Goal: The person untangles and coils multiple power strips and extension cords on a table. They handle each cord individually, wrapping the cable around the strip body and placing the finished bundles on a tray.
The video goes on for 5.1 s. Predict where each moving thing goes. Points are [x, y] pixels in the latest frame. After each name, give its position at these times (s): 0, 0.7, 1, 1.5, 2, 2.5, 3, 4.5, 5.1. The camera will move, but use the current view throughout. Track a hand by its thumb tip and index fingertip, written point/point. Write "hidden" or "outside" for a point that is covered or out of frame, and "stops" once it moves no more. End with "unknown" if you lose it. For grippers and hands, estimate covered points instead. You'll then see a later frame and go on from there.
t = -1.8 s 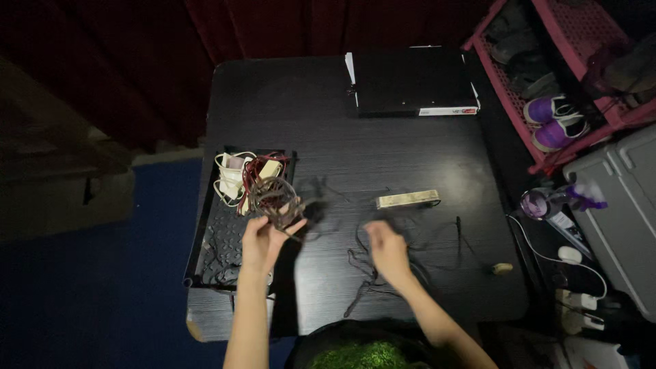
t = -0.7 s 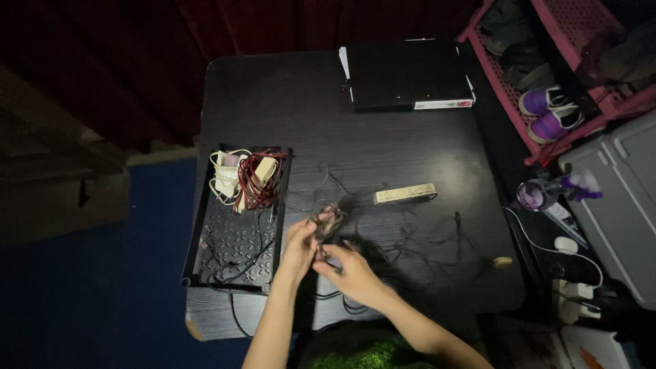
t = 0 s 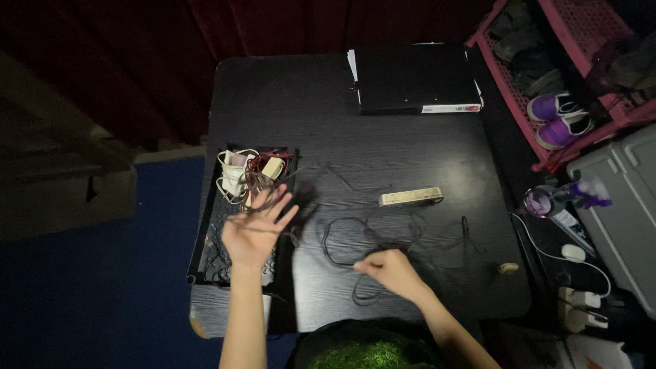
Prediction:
cream power strip with long dark cord: [411, 196] [367, 191] [367, 192] [370, 181] [367, 185] [335, 186] [379, 196] [370, 219] [403, 243]
left hand: [238, 210]/[268, 192] [216, 214]/[204, 221] [239, 236]/[226, 221] [306, 250]/[290, 237] [300, 264]/[275, 244] [329, 238]/[302, 204] [363, 251]/[356, 244] [337, 249]/[342, 239] [343, 250]/[347, 246]
right hand: [360, 270]/[361, 271] [512, 199]/[503, 203] [466, 218]/[471, 234] [408, 172]/[424, 157] [357, 212]/[346, 186] [328, 209]/[315, 194] [371, 214]/[379, 207] [372, 238]/[372, 211] [428, 196]/[401, 186]

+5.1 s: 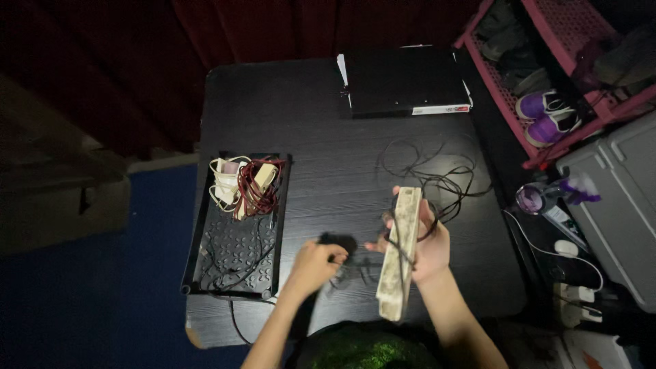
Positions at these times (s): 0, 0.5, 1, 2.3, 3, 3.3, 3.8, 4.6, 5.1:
cream power strip with long dark cord: [400, 252] [361, 228] [369, 176] [342, 229] [286, 230] [263, 258] [268, 223] [306, 270] [286, 229]
left hand: [340, 260]/[344, 255] [325, 253]/[322, 252] [352, 277]/[344, 267] [345, 257]/[312, 209] [264, 233]/[285, 218] [263, 257]/[272, 238] [281, 227]/[265, 211] [302, 274]/[301, 247] [307, 239]/[276, 214]
right hand: [423, 206]/[396, 198] [356, 238]/[340, 215] [413, 176]/[404, 157] [371, 207]/[351, 207] [325, 271]/[335, 278] [358, 216]/[362, 219] [353, 303]/[341, 303] [336, 224]/[340, 223] [321, 270]/[307, 254]

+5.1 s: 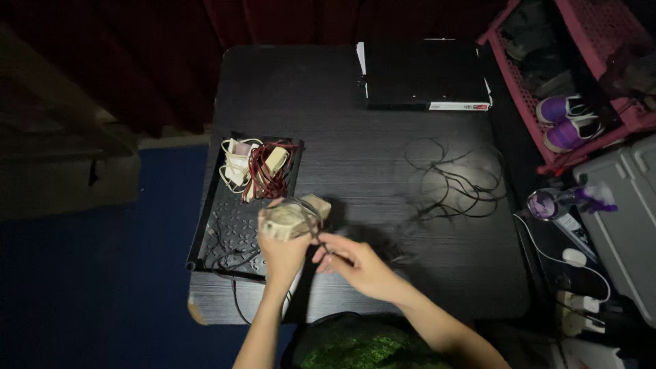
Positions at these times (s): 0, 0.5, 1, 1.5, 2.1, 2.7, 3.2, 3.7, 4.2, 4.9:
cream power strip with long dark cord: [294, 217] [284, 248] [296, 239] [266, 220] [323, 260] [259, 220] [304, 255] [270, 218] [291, 240] [294, 230]
left hand: [315, 228]/[285, 201] [268, 243]/[294, 216] [312, 251]/[297, 224] [257, 226]/[267, 211] [334, 273]/[325, 247] [236, 218]/[259, 202] [315, 265]/[306, 247] [288, 217]/[255, 200] [267, 237]/[300, 216] [308, 230]/[292, 211]
right hand: [326, 260]/[314, 244] [319, 243]/[341, 241] [322, 240]/[329, 237] [330, 259]/[321, 253] [337, 205]/[352, 212] [315, 287]/[309, 277] [332, 204]/[329, 210] [322, 285]/[314, 256] [334, 268]/[331, 249] [333, 262]/[344, 267]

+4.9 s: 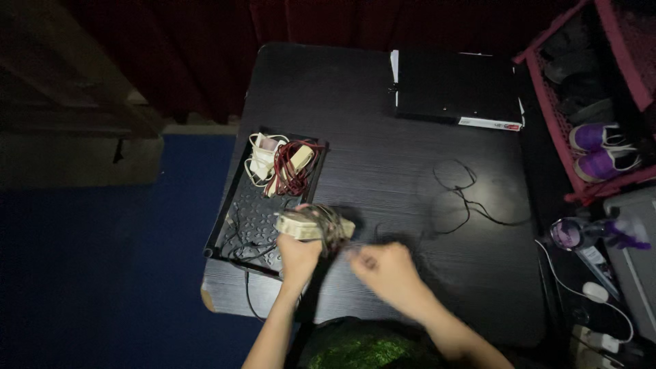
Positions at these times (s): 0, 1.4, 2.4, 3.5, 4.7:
cream power strip with long dark cord: [315, 224] [244, 226] [285, 282] [318, 270] [317, 288]
left hand: [327, 226]/[314, 206] [243, 223]/[247, 206] [301, 275]/[316, 240] [326, 272]/[324, 244] [310, 284]/[335, 260]
right hand: [351, 260]/[360, 267] [398, 219]/[395, 219] [345, 220]/[354, 186] [357, 208]/[362, 221] [348, 220]/[327, 200]

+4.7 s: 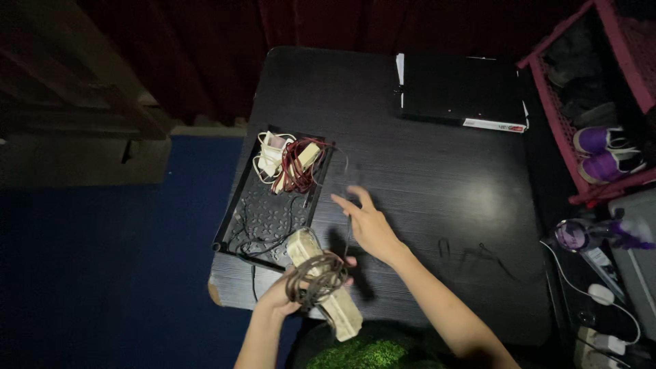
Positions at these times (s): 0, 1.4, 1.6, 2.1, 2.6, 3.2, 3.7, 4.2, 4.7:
cream power strip with long dark cord: [323, 283] [208, 212] [260, 247] [318, 235] [275, 217] [335, 251] [269, 217] [333, 265] [266, 219]
left hand: [317, 278]/[342, 255] [191, 206]/[208, 198] [249, 224]/[275, 213] [329, 244]/[310, 216] [258, 209]/[275, 196] [342, 265]/[332, 230] [262, 205]/[270, 196] [342, 272]/[343, 240] [282, 219]/[247, 196]
right hand: [354, 217]/[334, 197] [369, 259]/[359, 254] [346, 245]/[339, 236] [353, 225]/[351, 225] [341, 273]/[336, 269] [360, 224]/[360, 222] [341, 283]/[338, 284] [346, 220]/[365, 220] [340, 260]/[331, 254]

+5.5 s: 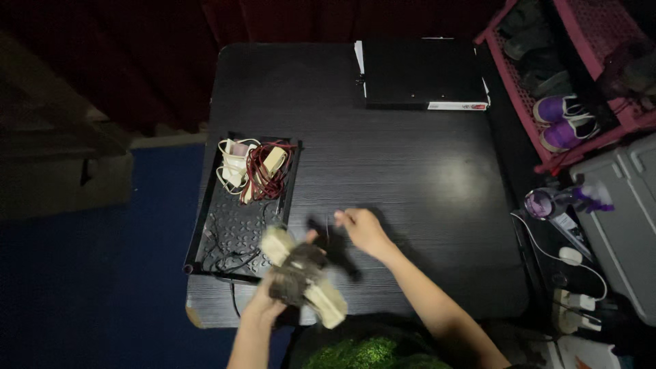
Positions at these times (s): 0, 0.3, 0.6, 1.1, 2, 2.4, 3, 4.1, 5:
cream power strip with long dark cord: [302, 276] [320, 263] [247, 243] [238, 265] [311, 244] [236, 225] [332, 270] [280, 235] [309, 238]
left hand: [280, 248]/[301, 248] [321, 274]/[309, 243] [258, 242]/[243, 228] [222, 244]/[264, 233] [321, 251]/[304, 218] [219, 220]/[236, 206] [335, 284]/[328, 242] [263, 221]/[290, 208] [309, 239]/[301, 229]
right hand: [337, 213]/[338, 224] [325, 221]/[324, 229] [311, 280]/[299, 259] [329, 288]/[328, 287] [341, 243]/[342, 249] [344, 276]/[338, 274] [323, 230]/[331, 225] [339, 283]/[343, 287] [340, 248]/[340, 234]

